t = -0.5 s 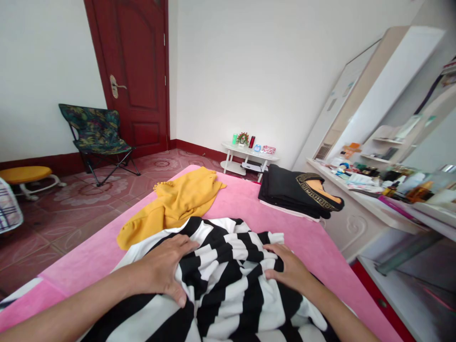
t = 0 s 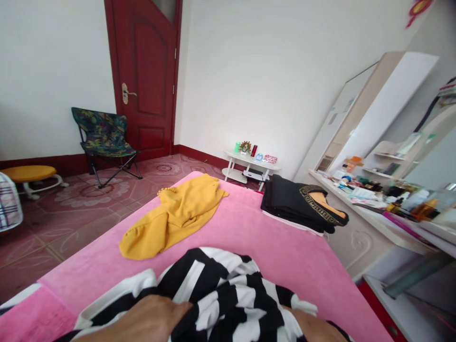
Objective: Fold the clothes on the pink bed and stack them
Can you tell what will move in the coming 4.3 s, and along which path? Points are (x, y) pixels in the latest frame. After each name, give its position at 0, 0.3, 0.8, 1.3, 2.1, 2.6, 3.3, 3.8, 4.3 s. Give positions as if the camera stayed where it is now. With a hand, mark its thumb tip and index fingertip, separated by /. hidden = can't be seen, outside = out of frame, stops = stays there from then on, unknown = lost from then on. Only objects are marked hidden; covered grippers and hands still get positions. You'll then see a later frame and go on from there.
black and white striped sweater: (221, 302) (205, 247) (190, 197) (191, 199) (183, 210) stops
black top with gold trim and orange lining: (303, 201) (303, 201) (303, 201) (299, 200) (245, 288) (244, 278) (228, 241) (228, 244) (222, 253)

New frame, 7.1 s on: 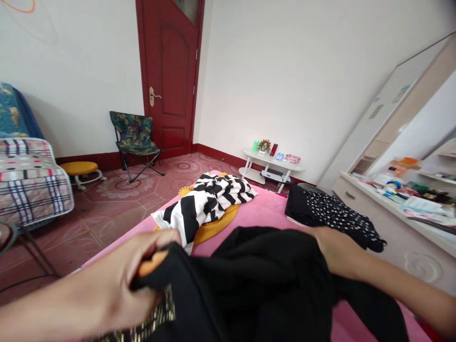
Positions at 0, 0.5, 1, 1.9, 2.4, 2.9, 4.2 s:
black polka-dot top: (335, 215) (335, 215) (324, 232) (286, 294) (257, 261) (238, 290) (244, 268)

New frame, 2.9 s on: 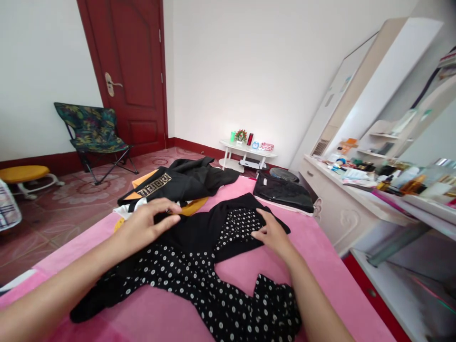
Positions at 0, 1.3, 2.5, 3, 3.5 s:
black polka-dot top: (199, 256) (209, 241) (202, 239) (209, 232) (165, 210)
left hand: (177, 219)/(179, 215) (152, 197)/(152, 195) (181, 255)/(188, 216) (186, 243)/(191, 226) (146, 163)/(145, 162)

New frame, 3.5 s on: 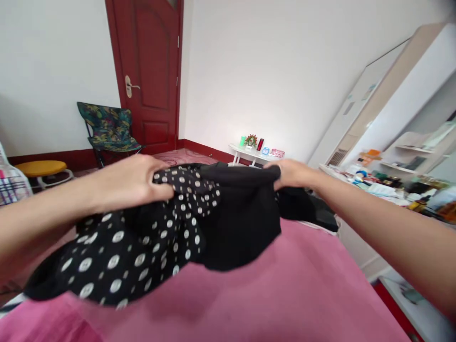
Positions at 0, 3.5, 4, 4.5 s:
black polka-dot top: (185, 223) (166, 184) stops
black top with lace panel: (306, 207) (253, 303) (220, 288) (211, 224)
left hand: (172, 173)/(169, 170) outside/(181, 333) outside (163, 186)/(175, 187)
right hand: (269, 174)/(264, 158) (318, 298)/(313, 248) unknown

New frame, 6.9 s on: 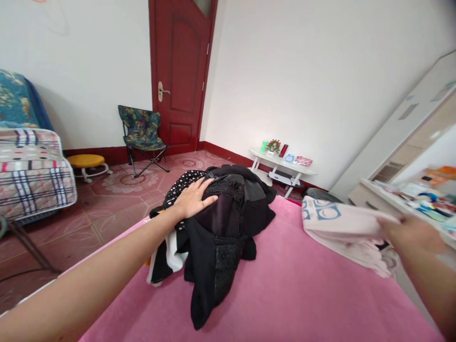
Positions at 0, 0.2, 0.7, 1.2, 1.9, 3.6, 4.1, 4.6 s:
black top with lace panel: (224, 219) (243, 226) stops
pale pink top: (346, 228) (396, 224) (297, 306) hidden (295, 293) (263, 336) outside outside
left hand: (217, 197)/(213, 179) (213, 193)/(211, 178) (210, 188)/(209, 174) outside outside/(284, 298) unknown
right hand: (373, 213)/(380, 221) (327, 158)/(323, 159) (322, 280)/(328, 267) (419, 192)/(377, 180) (330, 279)/(333, 284) (330, 297)/(321, 278) outside/(349, 331) unknown

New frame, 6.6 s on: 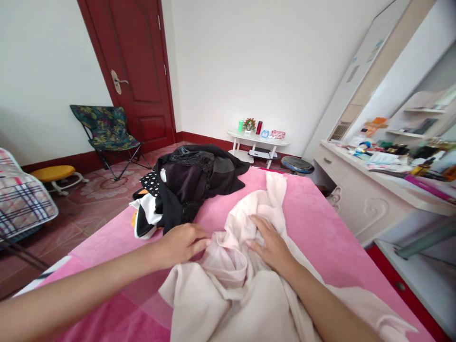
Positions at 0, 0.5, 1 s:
pale pink top: (253, 276) (253, 265) (260, 235)
left hand: (209, 240)/(209, 243) (179, 307)/(187, 282) (174, 195)/(175, 195)
right hand: (252, 240)/(250, 217) (254, 223)/(246, 196) unknown

